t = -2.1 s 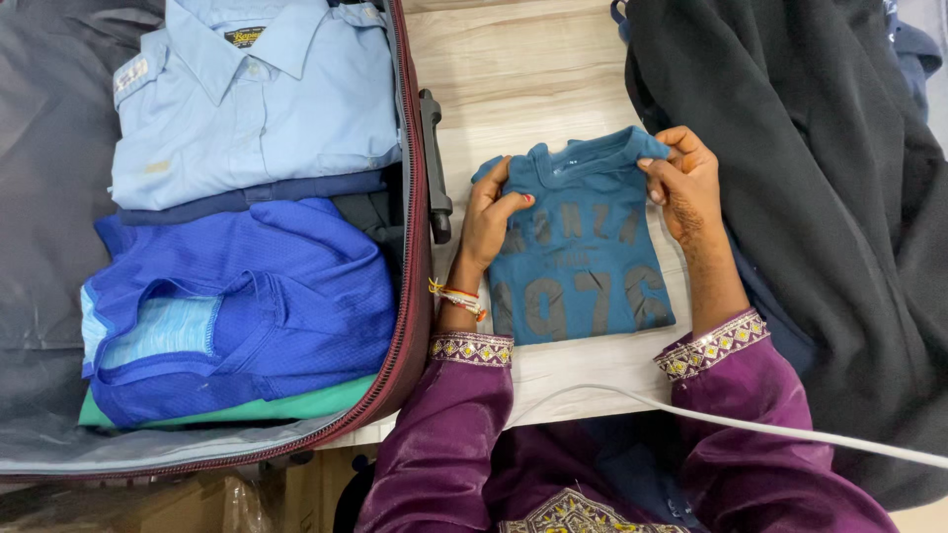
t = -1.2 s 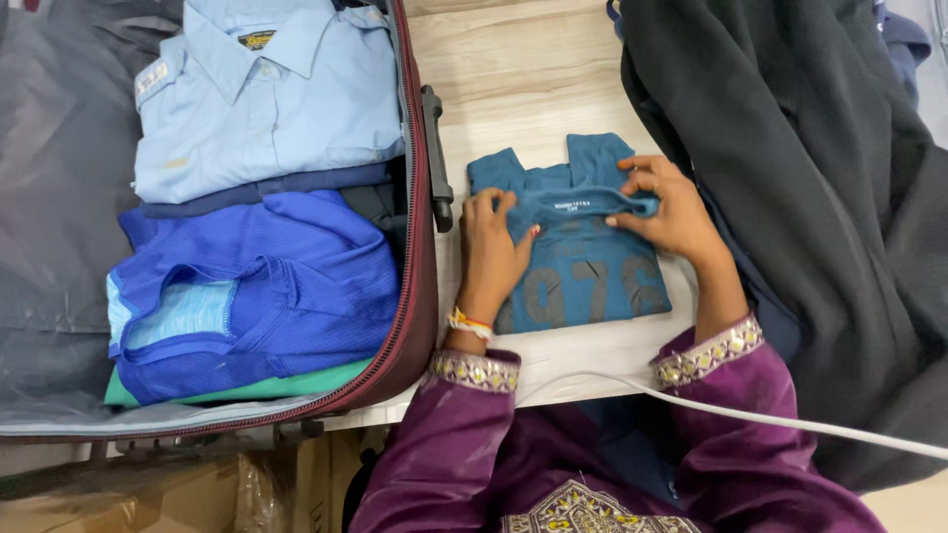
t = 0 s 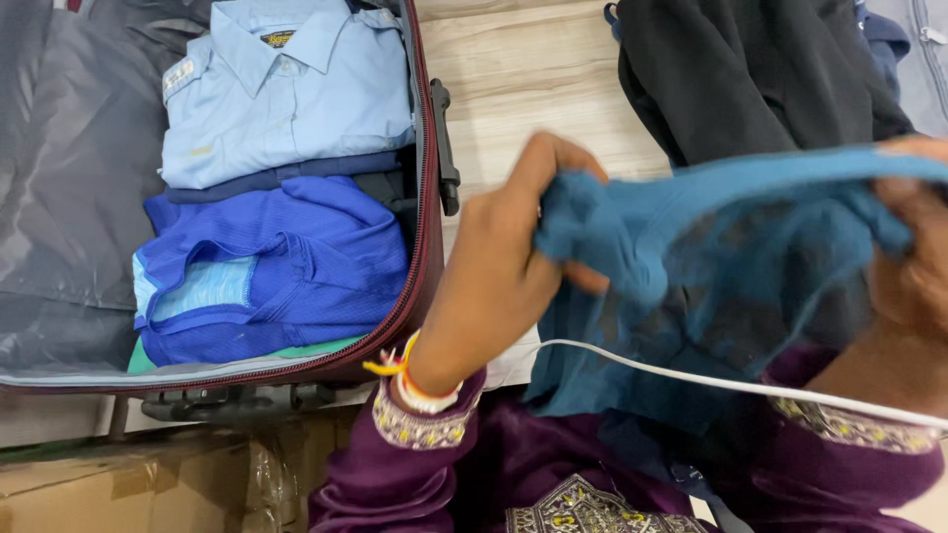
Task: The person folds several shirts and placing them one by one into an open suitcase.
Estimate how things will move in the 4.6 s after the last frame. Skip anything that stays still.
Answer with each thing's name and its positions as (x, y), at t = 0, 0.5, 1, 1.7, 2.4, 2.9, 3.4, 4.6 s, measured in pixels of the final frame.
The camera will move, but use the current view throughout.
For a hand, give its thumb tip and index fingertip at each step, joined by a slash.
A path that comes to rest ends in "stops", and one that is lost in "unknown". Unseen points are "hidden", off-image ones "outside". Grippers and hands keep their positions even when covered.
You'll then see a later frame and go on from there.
teal long-sleeve shirt with 1976 print: (696, 281) (570, 222) (567, 226) (565, 247) (578, 255) (579, 254) (576, 205) (573, 234)
left hand: (574, 217)/(586, 183) (546, 178)/(517, 112) (545, 179)/(521, 130) (497, 163)/(491, 165) (522, 158)/(520, 174) (485, 147)/(496, 161) (494, 139)/(454, 94) (546, 179)/(528, 124)
right hand: (842, 188)/(844, 179) (598, 146)/(614, 113) (601, 175)/(599, 144) (591, 154)/(598, 142) (605, 153)/(604, 140) (608, 147)/(608, 143) (616, 129)/(621, 100) (589, 172)/(606, 136)

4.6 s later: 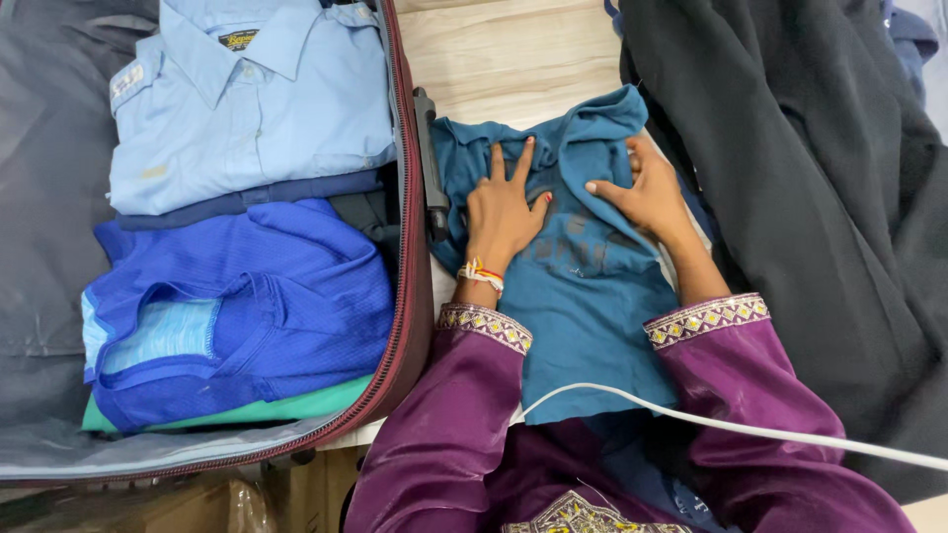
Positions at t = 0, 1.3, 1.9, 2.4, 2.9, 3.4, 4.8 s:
teal long-sleeve shirt with 1976 print: (578, 255) (575, 206) (580, 197) (573, 225) (592, 294) (579, 269) (581, 226)
left hand: (548, 195)/(530, 135) (550, 159)/(546, 148) (587, 265)/(567, 200) (546, 357)/(522, 305) (552, 460)/(533, 431) (575, 321)/(554, 264) (571, 368)/(577, 369)
right hand: (596, 187)/(614, 148) (646, 176)/(674, 136) (824, 113)/(818, 119) (689, 261)/(708, 230) (678, 458)/(656, 428) (574, 258)/(572, 210) (680, 335)/(652, 319)

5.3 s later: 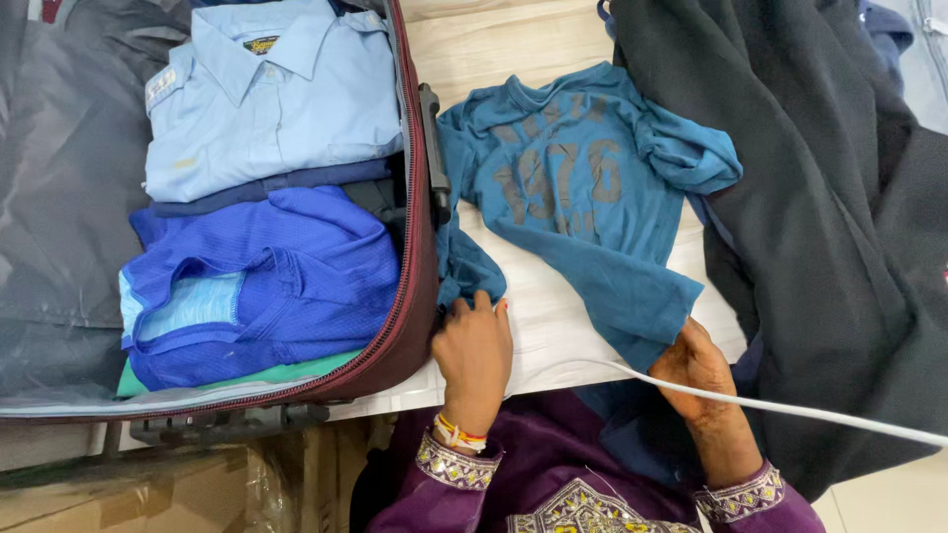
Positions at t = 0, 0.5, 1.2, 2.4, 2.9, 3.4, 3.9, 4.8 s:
teal long-sleeve shirt with 1976 print: (575, 200) (576, 232) (569, 240) (602, 260) (630, 262) (917, 200) (820, 144) (802, 161)
left hand: (506, 300)/(483, 306) (542, 301)/(524, 265) (548, 339)/(524, 291) (593, 230)/(579, 187) (622, 292)/(562, 225) (858, 416)/(867, 404) (836, 228)/(753, 236) (759, 259)/(770, 198)
right hand: (680, 317)/(652, 304) (600, 391)/(597, 339) (674, 213)/(689, 148) (561, 180)/(593, 128) (659, 156)/(665, 119) unknown

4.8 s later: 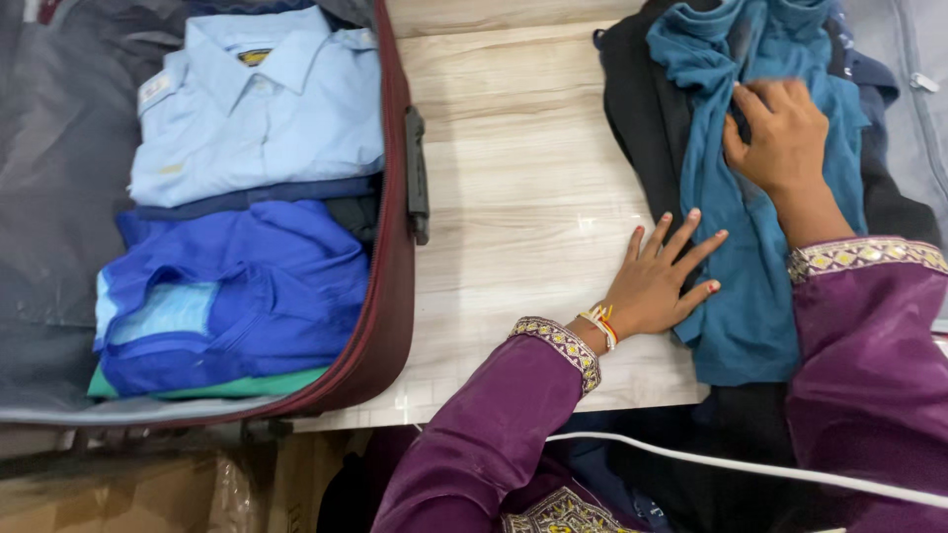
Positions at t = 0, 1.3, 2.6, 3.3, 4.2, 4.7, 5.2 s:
teal long-sleeve shirt with 1976 print: (755, 200) (771, 186) stops
light blue collared button-up shirt: (259, 118) (250, 123) (227, 93) (269, 136) (203, 90) (555, 241) (559, 240)
left hand: (716, 291)/(725, 234) (185, 222)/(141, 173) (145, 122)/(168, 138) (221, 163)/(218, 170) (90, 132)/outside (470, 263)/(482, 178) (530, 232)/(509, 182)
right hand: (742, 120)/(747, 99) (322, 163)/(357, 124) (309, 21)/(300, 34) (320, 92)/(323, 88) (366, 83)/outside (638, 217)/(618, 180) (574, 196)/(573, 167)

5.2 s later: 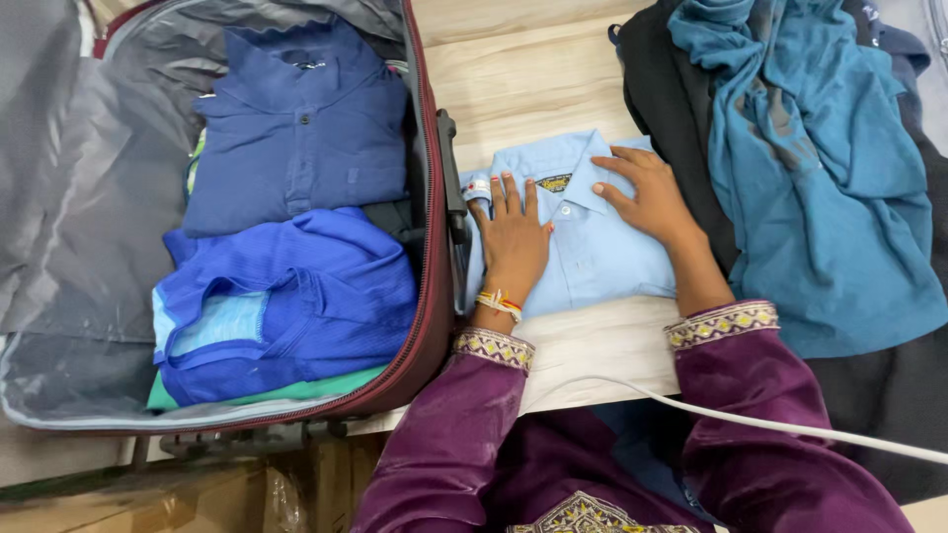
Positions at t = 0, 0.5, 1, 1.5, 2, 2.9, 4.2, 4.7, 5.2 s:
light blue collared button-up shirt: (581, 230) (569, 228) (573, 233) (574, 230) (576, 233) (571, 203) (657, 255) (579, 207) (562, 209)
left hand: (551, 224)/(529, 177) (514, 184)/(480, 159) (497, 200)/(491, 176) (511, 194)/(491, 155) (518, 201)/(520, 188) (574, 237)/(566, 204) (586, 322)/(612, 305) (520, 212)/(523, 197) (474, 184)/(486, 172)
right hand: (593, 187)/(591, 159) (596, 177)/(619, 139) (621, 201)/(631, 170) (626, 181)/(623, 162) (613, 191)/(621, 177) (582, 251)/(569, 191) (631, 138)/(663, 66) (604, 149)/(620, 107) (623, 160)/(654, 139)

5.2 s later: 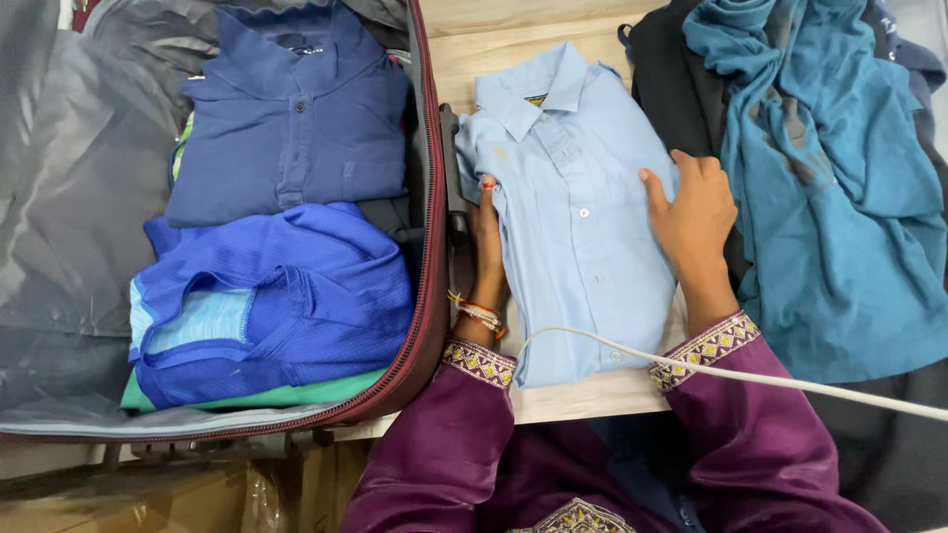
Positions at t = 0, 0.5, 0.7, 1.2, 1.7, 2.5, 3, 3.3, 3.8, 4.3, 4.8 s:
light blue collared button-up shirt: (575, 222) (575, 237) (585, 208) (568, 212) (575, 200) (586, 226) (587, 164) (576, 159) (575, 148) (575, 151) (605, 159)
left hand: (484, 191)/(497, 178) (515, 239)/(497, 250) (532, 204)/(497, 204) (526, 383)/(491, 298) (561, 285)/(557, 285) (518, 356)/(500, 304) (543, 198)/(495, 142) (555, 225)/(530, 176) (508, 231)/(520, 178) (551, 231)/(502, 186) (563, 257)/(571, 172)
right hand: (642, 176)/(676, 156) (652, 206)/(679, 217) (715, 166)/(731, 141) (671, 305)/(674, 264) (589, 352)/(601, 363) (679, 317)/(714, 278) (755, 168)/(760, 158) (638, 196)/(665, 149) (649, 225)/(689, 148) (653, 207)/(682, 215) (776, 162)/(747, 133)

